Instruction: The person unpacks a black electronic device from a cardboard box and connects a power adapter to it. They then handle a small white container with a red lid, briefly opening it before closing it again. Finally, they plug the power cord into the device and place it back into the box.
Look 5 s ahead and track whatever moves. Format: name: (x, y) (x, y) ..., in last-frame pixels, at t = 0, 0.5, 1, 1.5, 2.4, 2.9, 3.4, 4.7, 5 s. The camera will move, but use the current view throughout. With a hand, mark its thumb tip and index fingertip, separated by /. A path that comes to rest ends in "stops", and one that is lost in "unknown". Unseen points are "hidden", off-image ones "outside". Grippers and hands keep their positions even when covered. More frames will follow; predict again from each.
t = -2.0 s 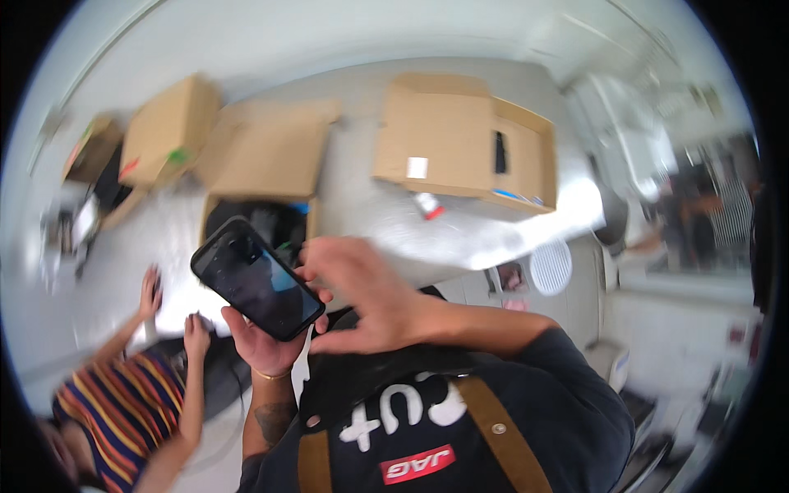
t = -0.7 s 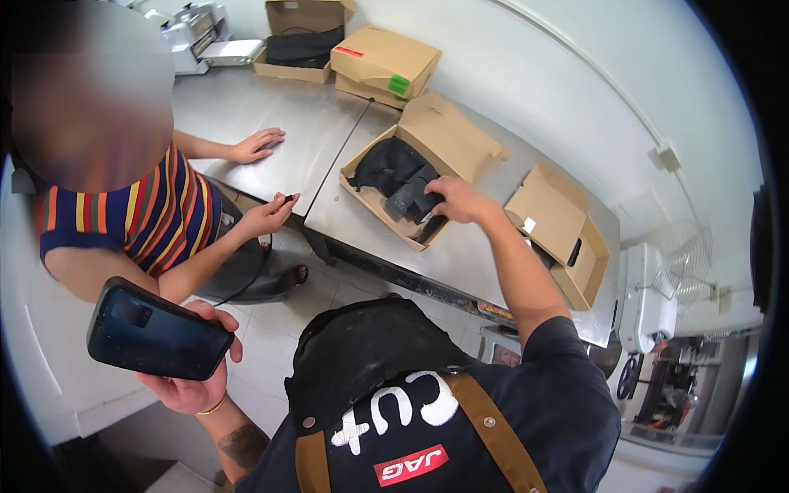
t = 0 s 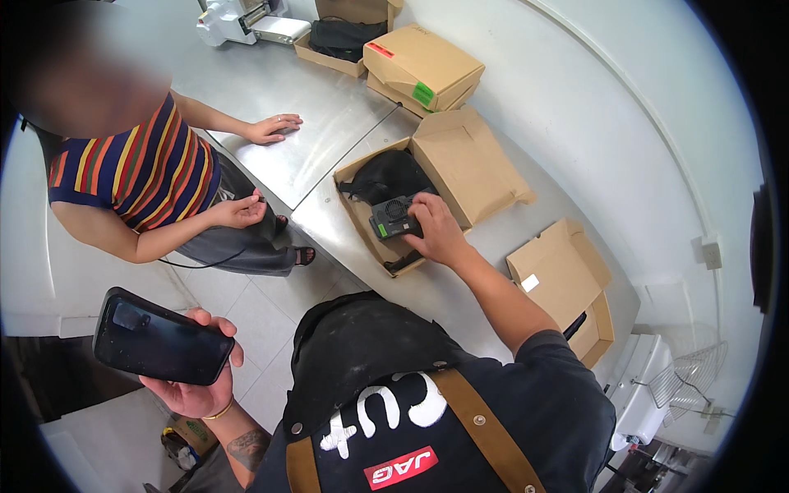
black smartphone: (163, 339) (155, 334) (145, 321) (142, 258) (429, 237) (457, 282) stops
black power cable: (234, 256) (234, 256) (262, 215) (287, 220) (426, 332) (389, 326) (375, 317) (373, 268) (359, 269)
left hand: (145, 381)/(158, 310) (136, 376)/(163, 304) (123, 357)/(155, 295) (114, 274)/(163, 237) (409, 203)/(442, 239) (466, 261)/(460, 281) (457, 268)/(454, 253) (437, 215)/(414, 199) (438, 214)/(416, 203)
right hand: (409, 239)/(410, 210) (376, 230)/(374, 194) (268, 221)/(276, 209) (333, 223)/(332, 217) (406, 320)/(384, 306) (368, 324)/(353, 312) (357, 319)/(345, 304) (365, 262)/(354, 256) (376, 250)/(362, 251)

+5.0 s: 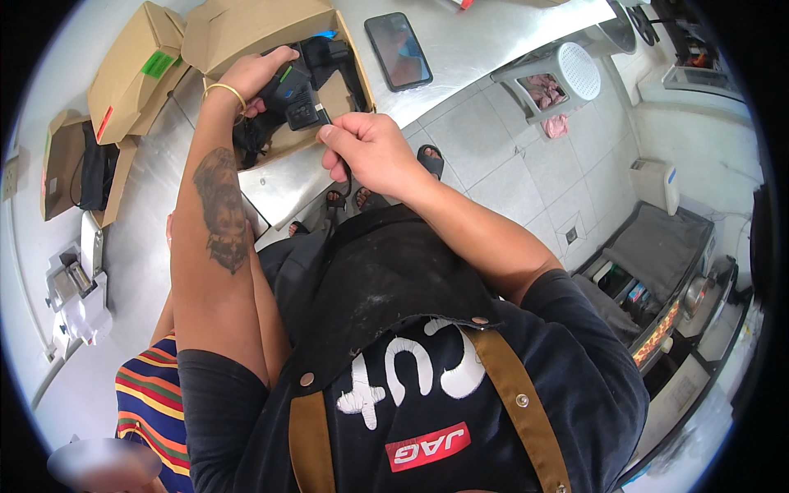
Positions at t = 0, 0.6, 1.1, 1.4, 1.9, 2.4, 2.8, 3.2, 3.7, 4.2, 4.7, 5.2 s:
black electronic device with green sticker: (291, 91) (289, 86) (290, 86) (292, 87) (296, 91) (304, 103) (310, 103) (305, 93) (308, 89) (302, 87) stops
red lid: (466, 4) (466, 4) (466, 4) (466, 4) (466, 4) (466, 4) (466, 4) (466, 4) (466, 4) (466, 4) (466, 4) (469, 20)
left hand: (297, 50)/(280, 77) (301, 51)/(282, 82) (306, 51)/(282, 80) (307, 54)/(281, 83) (312, 58)/(283, 89) (323, 74)/(288, 95) (324, 87)/(278, 79) (323, 84)/(276, 85) (310, 87)/(262, 91) (339, 155)/(307, 143) (334, 159)/(316, 158) (424, 91)/(405, 62)
right hand: (322, 130)/(321, 149) (312, 112)/(313, 129) (307, 109)/(311, 126) (310, 106)/(312, 124) (309, 110)/(312, 128) (318, 121)/(320, 136) (320, 132)/(322, 145) (317, 132)/(317, 142) (353, 129)/(350, 126) (425, 83)/(419, 77) (484, 34)/(488, 24) (459, 36)/(458, 17)

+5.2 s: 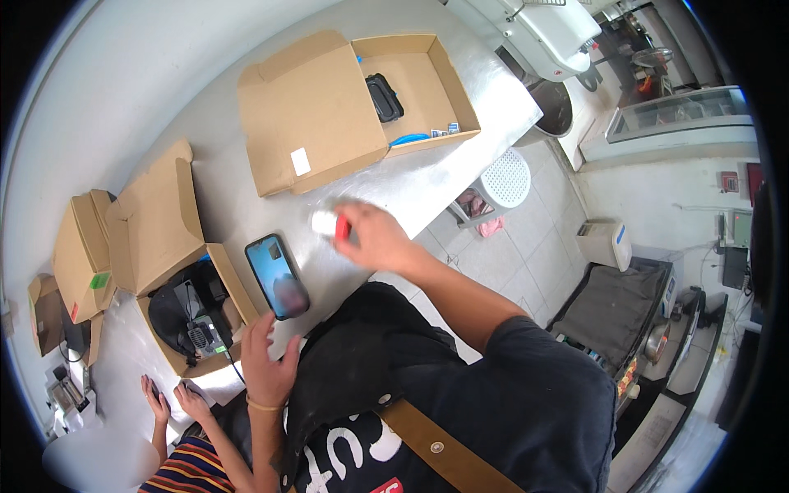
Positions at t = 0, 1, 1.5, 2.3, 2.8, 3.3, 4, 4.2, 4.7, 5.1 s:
small white translucent container: (324, 223) (286, 321) (288, 305) (320, 278) (340, 268) (340, 252) (283, 305) (361, 357) (408, 333) (396, 313)
red lid: (343, 227) (346, 218) (339, 205) stops
left hand: (295, 338)/(275, 318) (332, 308)/(311, 296) (312, 297)/(290, 285) (339, 281)/(318, 261) (364, 270)/(342, 247) (369, 255)/(345, 234) (301, 300)/(283, 277) (365, 359)/(358, 339) (408, 334)/(409, 321) (389, 316)/(393, 300)
right hand: (334, 245)/(337, 214) (340, 229)/(341, 204) (325, 241)/(317, 240) (361, 245)/(341, 239) (371, 254)/(337, 243) (359, 215)/(346, 203) (424, 307)/(416, 313) (411, 342)/(403, 341) (437, 320)/(429, 313) (394, 312)/(399, 300)

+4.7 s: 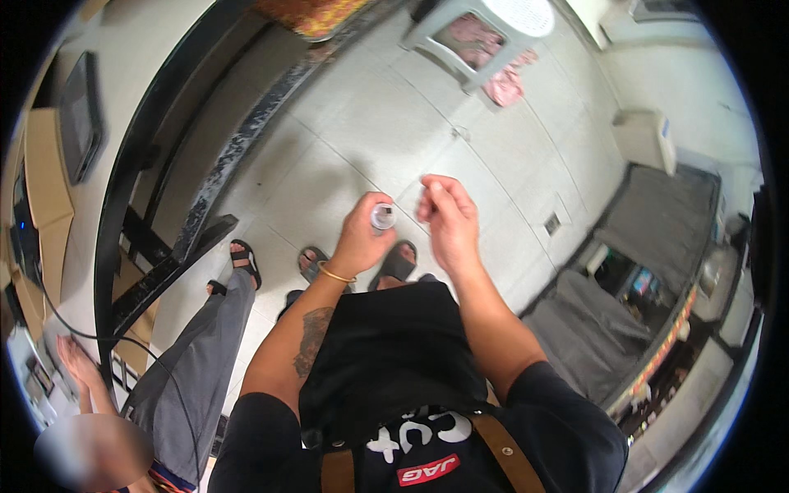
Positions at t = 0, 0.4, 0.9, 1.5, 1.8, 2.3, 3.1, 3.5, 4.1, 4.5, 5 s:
small white translucent container: (383, 217) (374, 189) (412, 190) (405, 188) (391, 189) (360, 250) hidden (40, 145) hidden hidden hidden
left hand: (389, 226)/(388, 201) (365, 205)/(369, 179) (261, 183)/(256, 180) (263, 182)/(259, 183) (291, 175)/(290, 176) (334, 287)/(323, 282) unknown
right hand: (435, 185)/(420, 179) (368, 195)/(374, 174) (404, 192)/(417, 179) (395, 193)/(409, 180) (381, 195)/(392, 178) (354, 272)/(345, 220) unknown

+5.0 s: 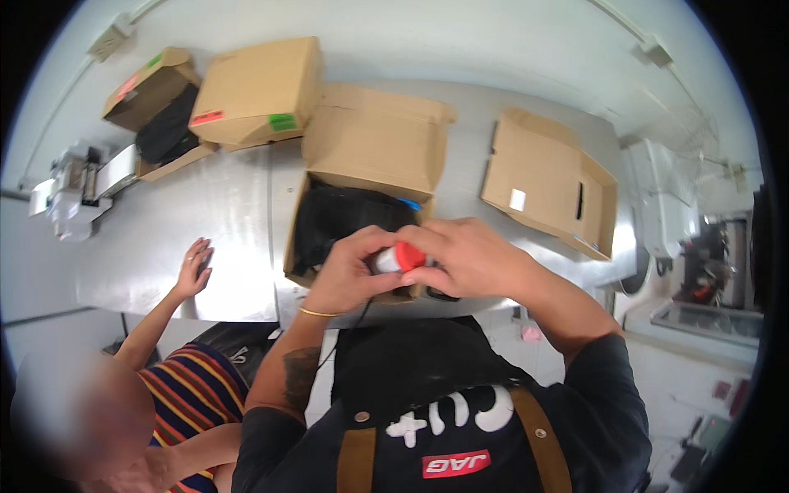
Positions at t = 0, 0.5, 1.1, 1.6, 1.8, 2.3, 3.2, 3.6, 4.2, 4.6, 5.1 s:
black electronic device with green sticker: (380, 262) (380, 262) (380, 262) (380, 262) (380, 262) (380, 262) (372, 264) (374, 256) (389, 245) (391, 244) (387, 250)
small white translucent container: (390, 260) (367, 230) (169, 144) hidden hidden hidden hidden hidden hidden hidden hidden
red lid: (409, 255) (381, 218) (171, 134) hidden hidden hidden hidden hidden hidden hidden hidden
tiny blue memory card: hidden hidden hidden hidden hidden hidden hidden (330, 301) (342, 285) (347, 279) (353, 279)
left hand: (406, 280)/(408, 246) (380, 240)/(371, 207) (184, 137)/(171, 136) (186, 147)/(164, 147) (199, 137)/(186, 131) (438, 302)/(426, 280) (351, 318)/(347, 317) (332, 306)/(329, 300) (343, 293)/(340, 283) (348, 288)/(345, 277) (353, 288)/(350, 278)
right hand: (410, 281)/(406, 243) (369, 245)/(381, 202) (489, 278)/(495, 274) (507, 298)/(506, 295) (506, 291)/(499, 284) (477, 218)/(433, 244) (386, 290)/(377, 231) (384, 276)/(377, 223) (400, 252)/(380, 221) (401, 250)/(381, 220) (396, 261)/(378, 222)

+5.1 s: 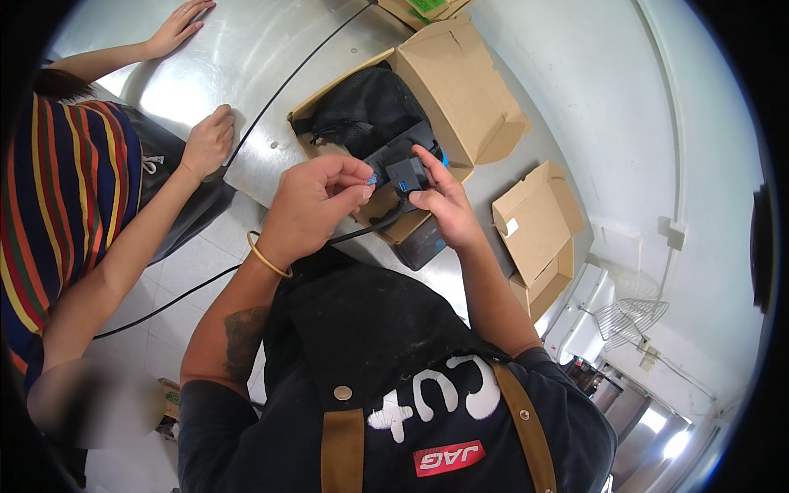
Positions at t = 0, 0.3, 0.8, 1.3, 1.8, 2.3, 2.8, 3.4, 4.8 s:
black electronic device with green sticker: (408, 179) (405, 180) (402, 178) (415, 180) (415, 176) (415, 182) (395, 163) (379, 136) (366, 135)
tiny blue memory card: (371, 180) (382, 178) (380, 181) (372, 162) (395, 172) (403, 175) (402, 155) (384, 140) (352, 117)
left hand: (366, 190)/(367, 177) (376, 187)/(377, 175) (372, 187)/(372, 175) (371, 174)/(373, 159) (391, 182)/(393, 169) (397, 181)/(403, 169) (395, 161)/(403, 147) (379, 148)/(383, 132) (348, 108)/(350, 108)
right hand: (412, 196)/(414, 149) (403, 200)/(412, 149) (395, 202)/(413, 152) (425, 192)/(415, 151) (423, 191)/(415, 149) (428, 207)/(418, 148) (403, 184)/(399, 136) (402, 159)/(388, 114) (376, 160)/(381, 119)

